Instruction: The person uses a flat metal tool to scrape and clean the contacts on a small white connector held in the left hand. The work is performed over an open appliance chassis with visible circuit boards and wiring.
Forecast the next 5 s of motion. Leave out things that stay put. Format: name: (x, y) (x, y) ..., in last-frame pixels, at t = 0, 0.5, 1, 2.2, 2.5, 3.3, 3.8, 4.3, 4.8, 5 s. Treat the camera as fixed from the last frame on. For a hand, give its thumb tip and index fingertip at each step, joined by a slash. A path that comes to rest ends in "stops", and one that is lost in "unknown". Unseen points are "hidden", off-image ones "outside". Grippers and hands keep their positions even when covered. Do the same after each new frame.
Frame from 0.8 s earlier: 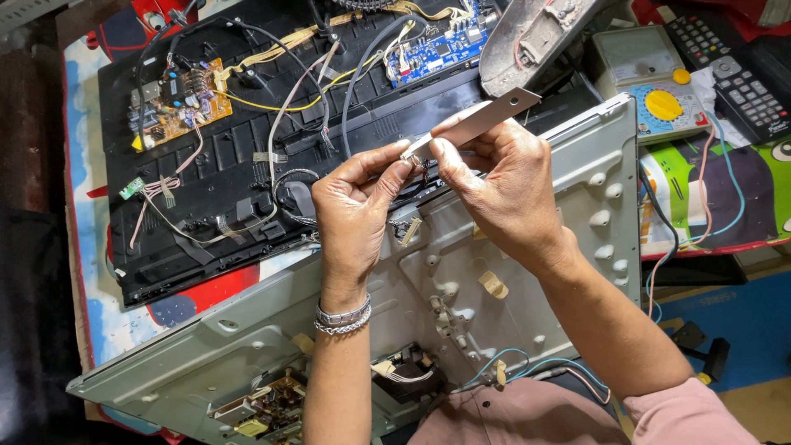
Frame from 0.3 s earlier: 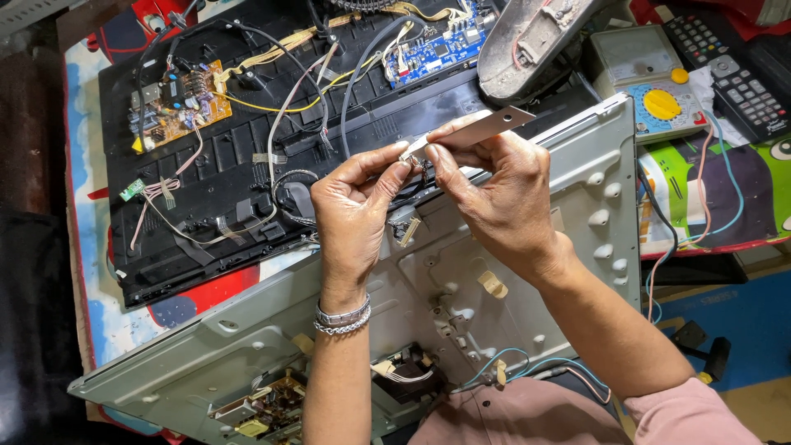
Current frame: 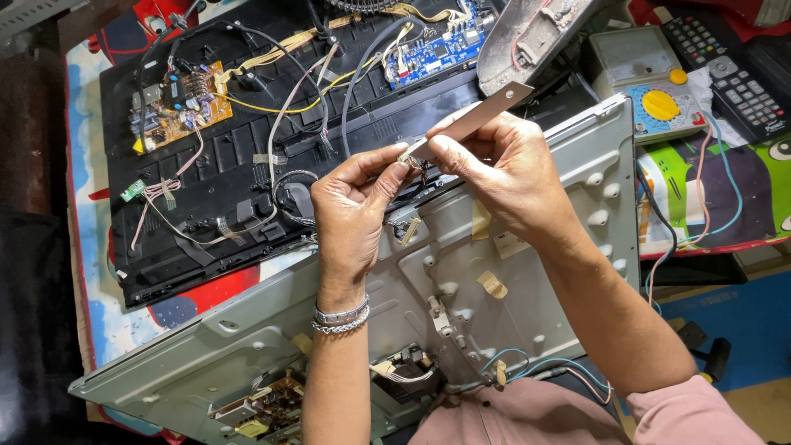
flat metal cutter blade: (471, 120) (475, 123) (475, 133) (453, 151) (450, 154) (445, 150) (445, 151) (448, 157) stops
left hand: (408, 168)/(403, 149) (405, 166)/(401, 146) (407, 166)/(400, 146) (403, 166)/(395, 151) (400, 169)/(391, 152) (392, 165)/(384, 155) stops
right hand: (434, 147)/(429, 138) (433, 150)/(433, 138) (431, 152)/(435, 137) (414, 169)/(421, 170) (417, 162)/(420, 166) (417, 155)/(417, 164) (417, 161)/(414, 167) (413, 158)/(413, 162) (421, 160)/(413, 176) (418, 158)/(411, 166)

